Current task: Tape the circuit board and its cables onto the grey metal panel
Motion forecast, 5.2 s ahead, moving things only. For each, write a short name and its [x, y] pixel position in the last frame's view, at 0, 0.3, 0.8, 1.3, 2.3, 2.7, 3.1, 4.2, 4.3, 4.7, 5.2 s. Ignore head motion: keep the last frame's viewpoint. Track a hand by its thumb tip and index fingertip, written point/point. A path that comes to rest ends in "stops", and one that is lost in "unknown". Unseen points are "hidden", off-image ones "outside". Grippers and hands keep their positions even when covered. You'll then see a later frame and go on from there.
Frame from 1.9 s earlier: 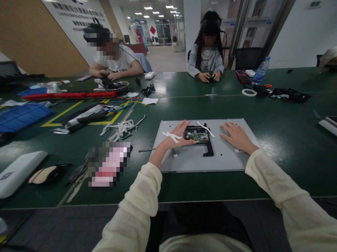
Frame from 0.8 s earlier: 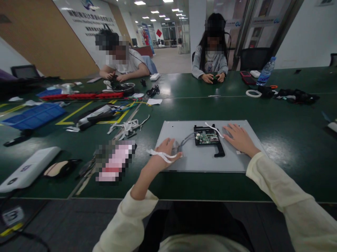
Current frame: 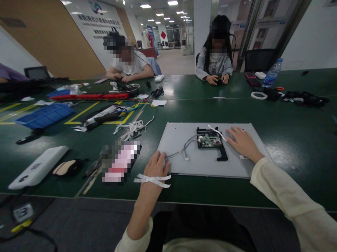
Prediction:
white tape strip: [153, 179] [154, 180] [161, 160] [198, 136] [197, 137] [206, 136] stops
white tape strip: [156, 183] [158, 183] [166, 165] [196, 139] [196, 139] [206, 140] stops
left hand: [167, 162]/[166, 154] [166, 162]/[166, 153] [181, 152]/[176, 143] [215, 147]/[211, 127] [214, 138]/[215, 128] [216, 132]/[217, 127] stops
right hand: [228, 138]/[228, 130] [227, 138]/[227, 130] [227, 138]/[226, 130] [227, 138]/[226, 129] [227, 136]/[222, 129] [224, 143]/[217, 134] [228, 144]/[219, 136] [229, 143]/[221, 140] [229, 142]/[222, 140] [223, 142]/[217, 134] [223, 144]/[218, 134]

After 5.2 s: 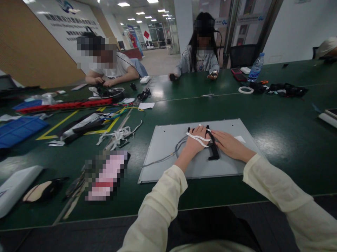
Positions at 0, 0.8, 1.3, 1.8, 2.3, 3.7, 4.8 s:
white tape strip: [199, 137] [199, 138] [202, 142] [211, 135] [222, 148] [219, 148] [218, 149]
white tape strip: [199, 140] [199, 141] [201, 146] [197, 143] [200, 156] [199, 155] [198, 152]
left hand: [208, 134]/[207, 128] [208, 134]/[207, 129] [207, 135]/[208, 127] [204, 133]/[206, 125] [215, 146]/[215, 145] [210, 146]/[212, 142] [205, 152]/[209, 148]
right hand: [216, 144]/[210, 134] [223, 142]/[216, 141] [214, 142]/[214, 146] [221, 138]/[223, 144] [225, 146]/[230, 150] [222, 144]/[229, 149] [227, 145]/[230, 148]

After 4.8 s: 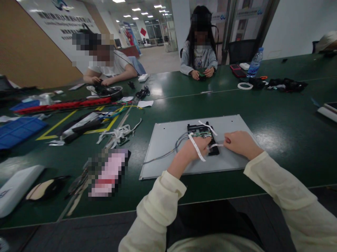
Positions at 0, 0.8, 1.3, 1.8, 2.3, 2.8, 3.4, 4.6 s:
white tape strip: [217, 145] hidden hidden [217, 153] stops
white tape strip: [197, 148] [188, 143] [185, 121] [180, 140] [181, 140] [181, 141] stops
left hand: [205, 147]/[208, 144] [198, 140]/[200, 136] [176, 129]/[177, 128] [174, 131]/[177, 131] [178, 136]/[181, 136] [176, 132]/[179, 132] [175, 130]/[177, 128] [180, 135]/[177, 137]
right hand: [226, 141]/[230, 143] [204, 154]/[195, 153] [198, 133]/[192, 130] [186, 147]/[185, 148] [185, 150]/[184, 151] [187, 153]/[186, 153] [189, 150]/[185, 151] [195, 141]/[188, 138]

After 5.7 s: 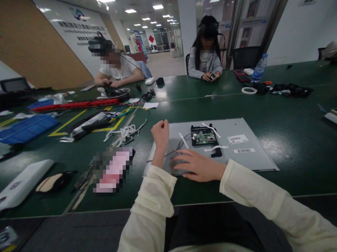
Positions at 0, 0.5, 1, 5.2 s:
grey metal panel: [207, 145] [231, 134] [256, 132] [278, 126]
circuit board in black bracket with cables: [204, 137] [204, 137] [204, 137] [261, 105]
left hand: [166, 121]/[166, 131] [175, 124]/[173, 132] [178, 125]/[176, 134] [183, 127]/[181, 134]
right hand: [185, 176]/[175, 170] [197, 138]/[191, 133] [217, 121]/[216, 114] [274, 108]/[279, 108]

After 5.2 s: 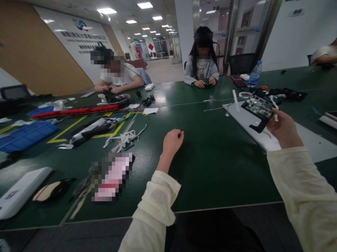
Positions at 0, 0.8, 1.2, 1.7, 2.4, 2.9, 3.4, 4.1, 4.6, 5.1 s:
circuit board in black bracket with cables: [258, 109] [213, 140] stops
white tape strip: hidden [265, 130] [265, 130] [265, 130] [265, 130] [265, 130] [261, 126] [258, 121] [182, 145] [191, 149]
white tape strip: [235, 100] [191, 141] [191, 141] [191, 142] [190, 141] [191, 146] [191, 146] [191, 146] [193, 152] hidden
left hand: [183, 132]/[181, 138] [192, 138]/[191, 137] [191, 139]/[191, 137] [193, 137]/[192, 135] [193, 141]/[194, 144] [190, 133]/[190, 134] [186, 133]/[186, 131] [187, 134]/[188, 132] [196, 140]/[199, 133] [204, 143]/[207, 134]
right hand: [271, 112]/[276, 112] [221, 134]/[222, 131] [221, 133]/[222, 131] [220, 134]/[220, 131] [221, 133]/[221, 131] [219, 135]/[218, 134] [245, 121]/[246, 117] [260, 121]/[258, 119] [189, 141]/[185, 136] [197, 145]/[195, 127]

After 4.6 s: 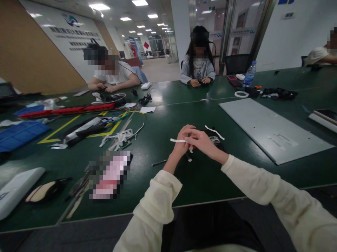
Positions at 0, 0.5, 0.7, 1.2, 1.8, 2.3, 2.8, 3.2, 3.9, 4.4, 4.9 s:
grey metal panel: [269, 128] [269, 128] [269, 128] [268, 127] [262, 129] [257, 128] [245, 129] [234, 134] [208, 147] [203, 148] [203, 148]
circuit board in black bracket with cables: [212, 139] [209, 139] [209, 141] [210, 140] [208, 140] [207, 142] [205, 127] [203, 123] [202, 130] [204, 137] [203, 139]
white tape strip: [180, 141] [188, 145] [192, 148] [195, 147] [195, 150] [191, 148] [188, 138] [185, 132] [183, 140] [189, 147] [189, 148]
left hand: [194, 137]/[196, 131] [201, 140]/[204, 132] [207, 146]/[207, 135] [208, 149]/[205, 136] [208, 148]/[201, 139] [205, 149]/[199, 139] [203, 137]/[197, 128] [201, 133]/[194, 123] [199, 139]/[193, 129] [204, 146]/[197, 136] [204, 148]/[198, 138]
right hand: [186, 138]/[183, 133] [194, 141]/[193, 125] [222, 126]/[224, 116] [246, 126]/[249, 123] [242, 130]/[246, 123] [239, 132]/[241, 125] [229, 138]/[230, 128] [223, 148]/[220, 135] [222, 171]/[209, 156] [235, 139]/[229, 140] [232, 143]/[226, 141]

